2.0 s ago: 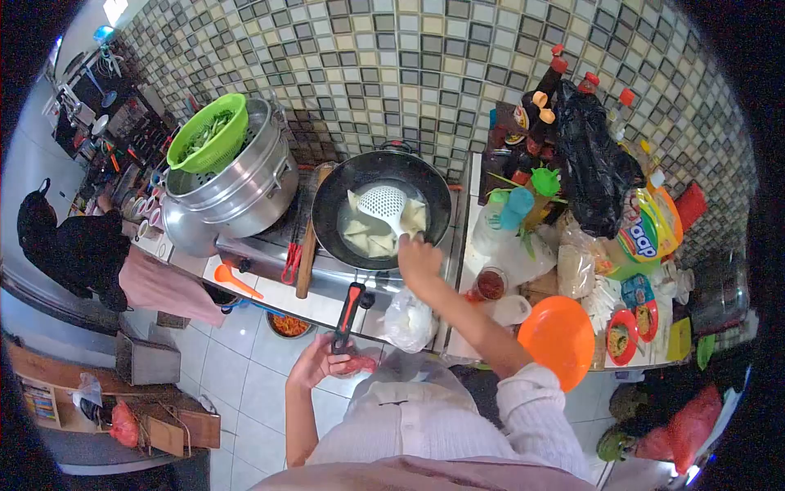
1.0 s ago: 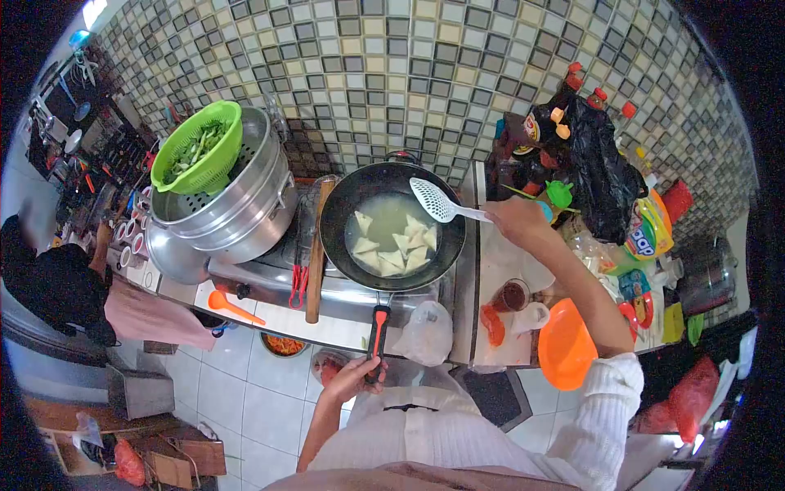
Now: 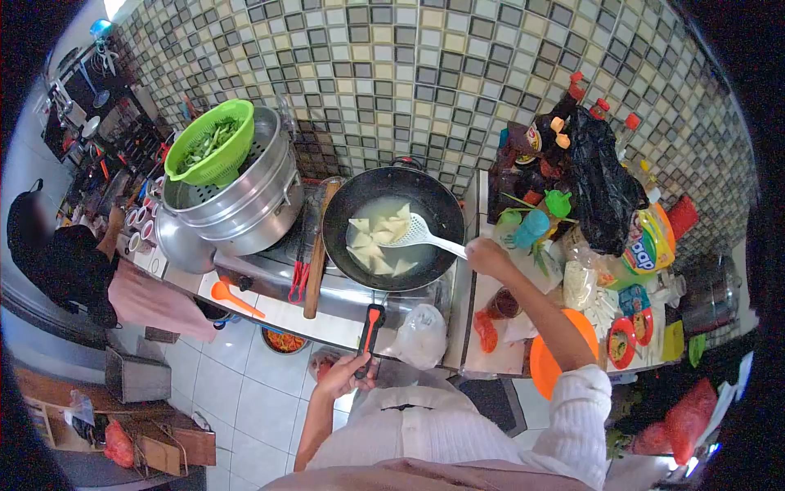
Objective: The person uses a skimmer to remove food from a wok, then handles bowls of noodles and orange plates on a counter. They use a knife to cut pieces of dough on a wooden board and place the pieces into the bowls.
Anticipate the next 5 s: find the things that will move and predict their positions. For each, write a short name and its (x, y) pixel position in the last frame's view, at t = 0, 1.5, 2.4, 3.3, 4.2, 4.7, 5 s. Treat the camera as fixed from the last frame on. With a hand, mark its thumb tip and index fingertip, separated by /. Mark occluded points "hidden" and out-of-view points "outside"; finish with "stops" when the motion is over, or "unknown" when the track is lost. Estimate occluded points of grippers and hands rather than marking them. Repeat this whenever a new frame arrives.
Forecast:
white plastic skimmer: (423, 234) (399, 221) (419, 205) (435, 260) (398, 223) (397, 234) (397, 225)
right hand: (468, 251)/(471, 255) (436, 248)/(445, 245) (468, 242)/(468, 232) (479, 275)/(486, 262) (428, 253)/(439, 249) (433, 263)/(443, 258) (428, 257)/(438, 252)

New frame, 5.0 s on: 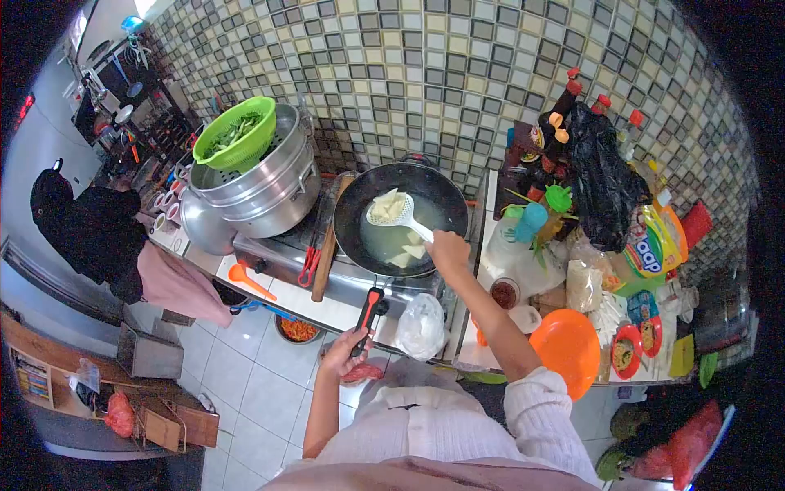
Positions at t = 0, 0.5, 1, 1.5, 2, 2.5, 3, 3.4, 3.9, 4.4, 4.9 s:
white plastic skimmer: (400, 214) (396, 210) (394, 214) (423, 186) (447, 230) (400, 245) (390, 235) (400, 251) (380, 226) (383, 222) (391, 250)
right hand: (427, 245)/(438, 241) (424, 241)/(434, 235) (425, 245)/(435, 240) (469, 217)/(469, 216) (492, 243)/(498, 230) (441, 266)/(452, 260) (428, 253)/(438, 245) (440, 256)/(453, 248) (419, 230)/(422, 231) (421, 229)/(426, 226) (438, 249)/(459, 244)

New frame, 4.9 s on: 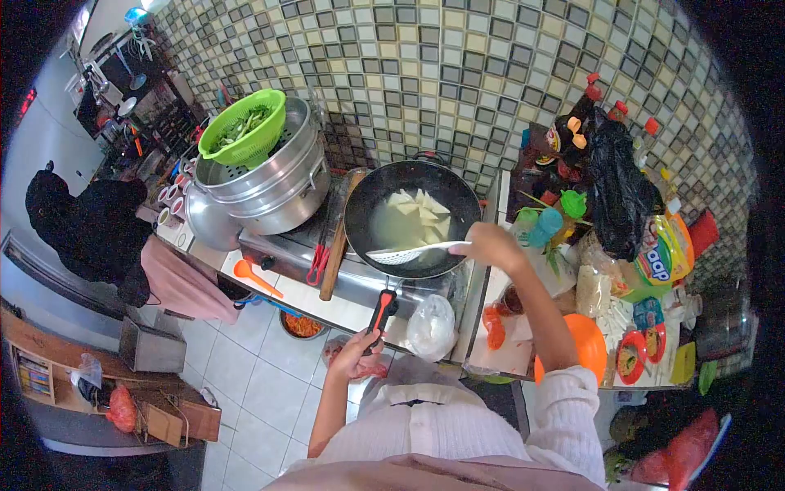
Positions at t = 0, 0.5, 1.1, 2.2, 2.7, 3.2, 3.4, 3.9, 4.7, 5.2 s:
white plastic skimmer: (406, 253) (461, 184) (447, 193) (430, 196) (426, 190) (421, 224) (422, 224) (424, 215) (421, 220) (444, 200)
right hand: (455, 253)/(476, 249) (506, 203)/(509, 202) (492, 211)/(493, 214) (475, 229)/(474, 223) (469, 227)/(470, 227) (454, 266)/(455, 254) (461, 264)/(460, 253) (464, 252)/(466, 250) (449, 265)/(454, 254) (478, 250)/(477, 250)

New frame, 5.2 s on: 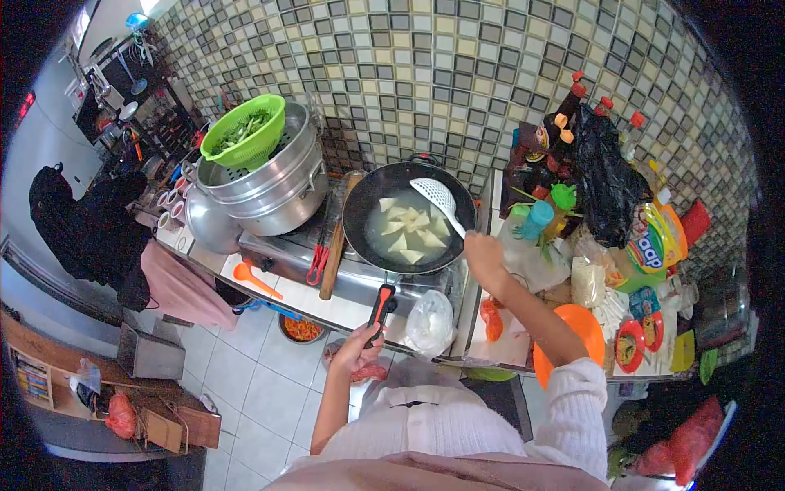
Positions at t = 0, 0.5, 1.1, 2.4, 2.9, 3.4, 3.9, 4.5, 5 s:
white plastic skimmer: (439, 199) (442, 201) (458, 204) (420, 228) stops
left hand: (375, 325)/(384, 330) (377, 325)/(384, 327) (376, 323)/(384, 329) (380, 344)/(383, 355) (428, 364)/(416, 379) (523, 368)/(514, 382) (534, 364)/(523, 370) (544, 360)/(541, 361) (546, 367)/(533, 354)
right hand: (473, 243)/(472, 243) (484, 254)/(483, 256) (489, 253)/(491, 253) (451, 303)/(461, 280) (427, 363)/(431, 361) (554, 404)/(556, 401) (599, 402)/(600, 405) (609, 385)/(609, 386) (598, 391)/(598, 388)

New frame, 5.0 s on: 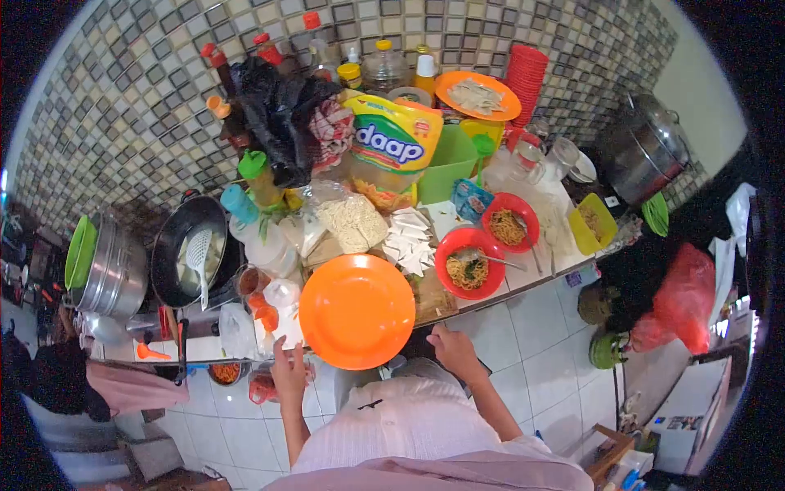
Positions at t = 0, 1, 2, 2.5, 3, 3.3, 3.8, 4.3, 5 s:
empty orange plate: (357, 311) (441, 266) (478, 149) (476, 146) (487, 153) (491, 97) (401, 62) (392, 69) (401, 81)
left hand: (299, 346)/(286, 336) (315, 343)/(319, 346) (315, 353)/(322, 360) (322, 353)/(328, 359) (317, 354)/(324, 359) (314, 351)/(322, 357) stops
right hand: (431, 340)/(435, 335) (507, 298)/(497, 291) (489, 186)/(480, 184) (477, 183)/(472, 179) (490, 185)/(499, 176) (498, 138)/(507, 126) (432, 95)/(435, 81) (423, 95)/(424, 82) (447, 81)/(442, 80)

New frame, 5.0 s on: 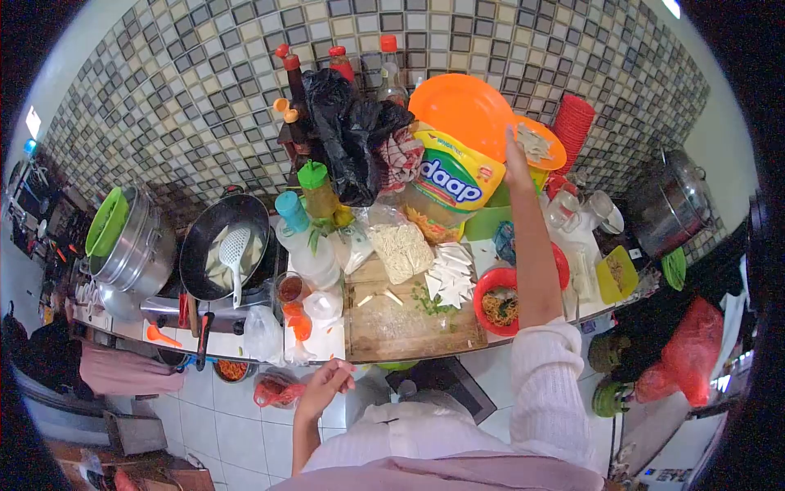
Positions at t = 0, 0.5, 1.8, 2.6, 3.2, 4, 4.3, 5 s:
empty orange plate: (462, 118) (474, 134) (505, 164) stops
left hand: (348, 368)/(355, 373) (347, 370)/(353, 376) (348, 374)/(354, 379) (339, 329)/(337, 329) (347, 248)/(350, 244) (342, 235)/(341, 222) (348, 234)/(345, 229) (344, 229)/(342, 227)
right hand: (507, 127)/(501, 124) (527, 135)/(515, 129) (544, 185)/(541, 185) (514, 266)/(515, 257) (446, 378)/(449, 364) (442, 377)/(446, 364) (455, 381)/(458, 369) (457, 382)/(461, 369)

